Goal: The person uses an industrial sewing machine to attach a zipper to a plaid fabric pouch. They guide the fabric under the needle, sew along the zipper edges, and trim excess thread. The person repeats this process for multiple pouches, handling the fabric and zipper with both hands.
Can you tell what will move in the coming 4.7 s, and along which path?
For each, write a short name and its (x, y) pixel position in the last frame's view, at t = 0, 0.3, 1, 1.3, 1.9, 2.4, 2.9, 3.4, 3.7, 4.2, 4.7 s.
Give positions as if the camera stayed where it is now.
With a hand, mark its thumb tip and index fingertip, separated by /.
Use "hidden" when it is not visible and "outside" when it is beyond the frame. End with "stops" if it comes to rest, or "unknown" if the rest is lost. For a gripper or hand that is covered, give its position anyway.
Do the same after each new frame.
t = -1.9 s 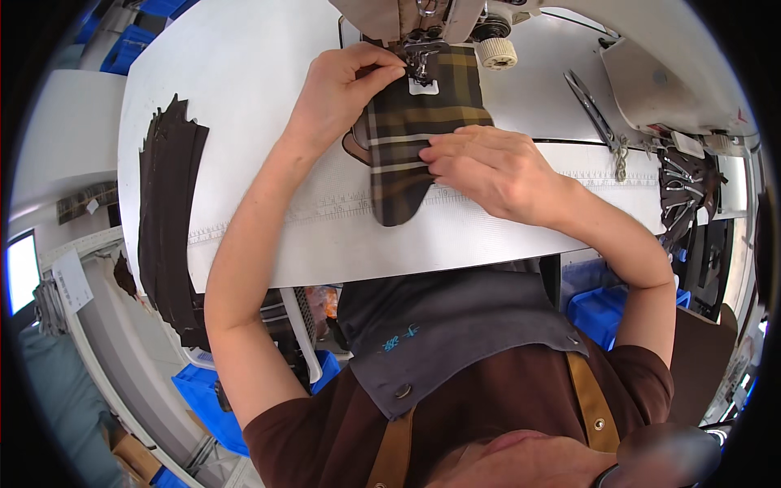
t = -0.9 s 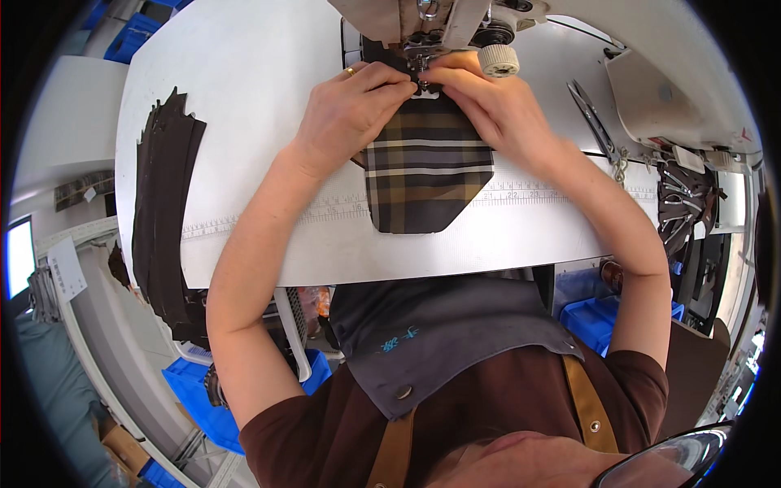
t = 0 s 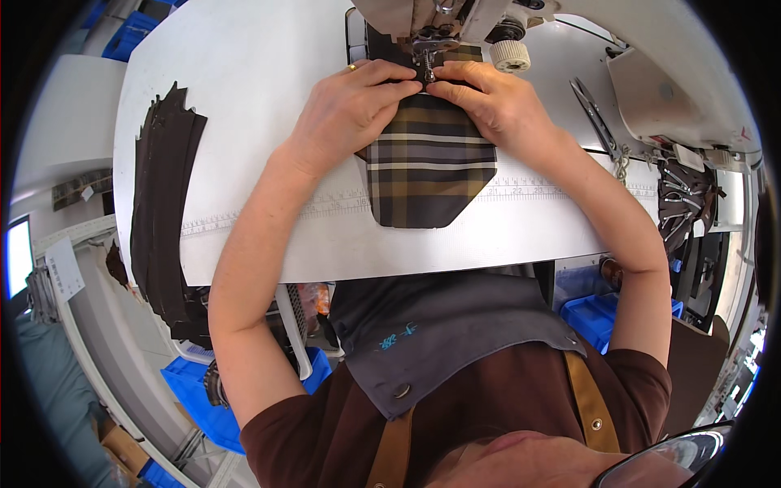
plaid fabric panel with zipper: (430, 144) (427, 146) (425, 128) (429, 126) (426, 122) (429, 121) (429, 125) (418, 129) (410, 115) (372, 101) (309, 186)
left hand: (392, 98)/(418, 83) (388, 98)/(412, 86) (388, 78)/(409, 69) (389, 76)/(413, 69) (383, 76)/(405, 68) (384, 73)/(407, 67) (389, 76)/(411, 66) (373, 83)/(394, 76) (336, 11)/outside outside (260, 281)/(290, 252)
right hand: (460, 95)/(431, 83) (456, 106)/(434, 86) (459, 87)/(431, 70) (464, 87)/(438, 67) unknown

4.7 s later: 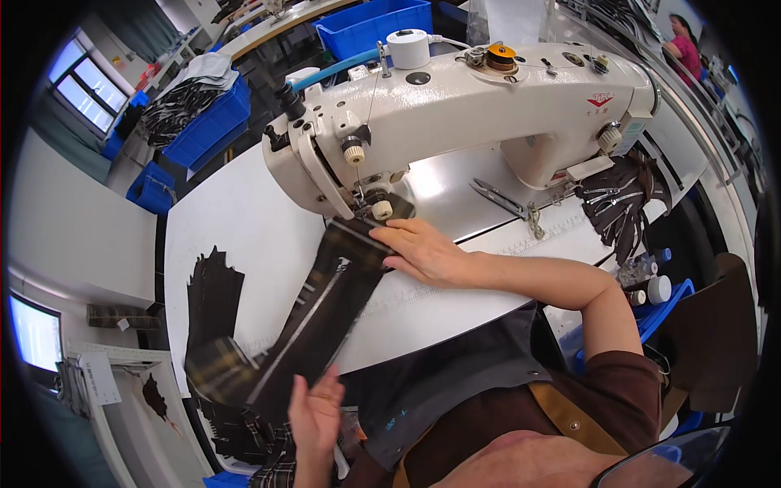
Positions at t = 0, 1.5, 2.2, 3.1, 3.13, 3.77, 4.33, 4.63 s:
plaid fabric panel with zipper: (320, 311) (404, 292) stops
left hand: (295, 376)/(315, 358) (373, 256)/(374, 235) (377, 251)/(374, 233) (375, 255)/(373, 231) (375, 255)/(373, 231) (376, 254)/(371, 229) (379, 258)/(375, 235) (379, 255)/(374, 238)
right hand: (387, 263)/(379, 233) (411, 275)/(395, 271) (400, 244)/(393, 239) (402, 241)/(389, 234) (402, 241)/(389, 234) (399, 246)/(389, 238) (403, 253)/(394, 245) (401, 253)/(394, 245)

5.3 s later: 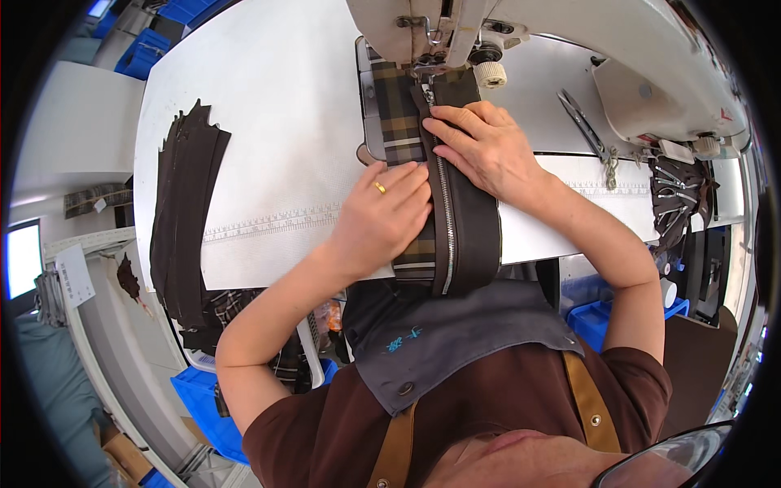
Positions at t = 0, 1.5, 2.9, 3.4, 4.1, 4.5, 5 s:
plaid fabric panel with zipper: (443, 185) (439, 167) (432, 186) (440, 192) (461, 203) (461, 201) (464, 189)
dark brown fabric strip: hidden hidden (351, 258) (381, 236) (406, 206) (401, 201) (406, 199)
left hand: (424, 206)/(429, 184) (373, 169)/(365, 143) (327, 296)/(353, 260) (363, 202)/(387, 164) (398, 133)/(418, 107) (395, 126)/(415, 104) (404, 148)/(431, 108)
right hand: (442, 146)/(434, 121) (453, 144)/(439, 116) (429, 150)/(422, 121) (440, 148)/(440, 122) (438, 152)/(438, 125) (438, 153)/(439, 128) (447, 144)/(446, 99)

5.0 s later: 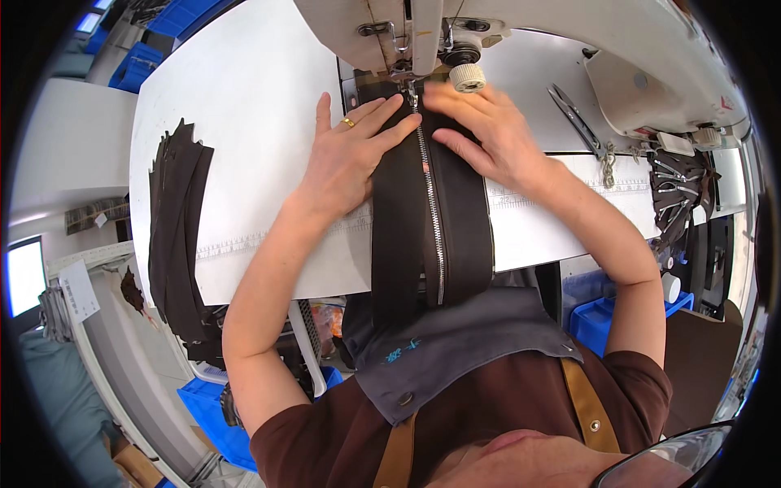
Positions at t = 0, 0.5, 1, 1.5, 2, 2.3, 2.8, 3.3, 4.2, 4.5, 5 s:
left hand: (393, 156)/(418, 113) (394, 157)/(415, 116) (398, 148)/(417, 110) (406, 151)/(413, 111) (404, 152)/(414, 109) (400, 152)/(409, 111) (405, 152)/(414, 112) (399, 148)/(415, 109) (383, 152)/(405, 128) (381, 147)/(406, 123) (399, 144)/(404, 106)
right hand: (436, 150)/(433, 103) (432, 157)/(441, 92) (433, 150)/(440, 87) unknown

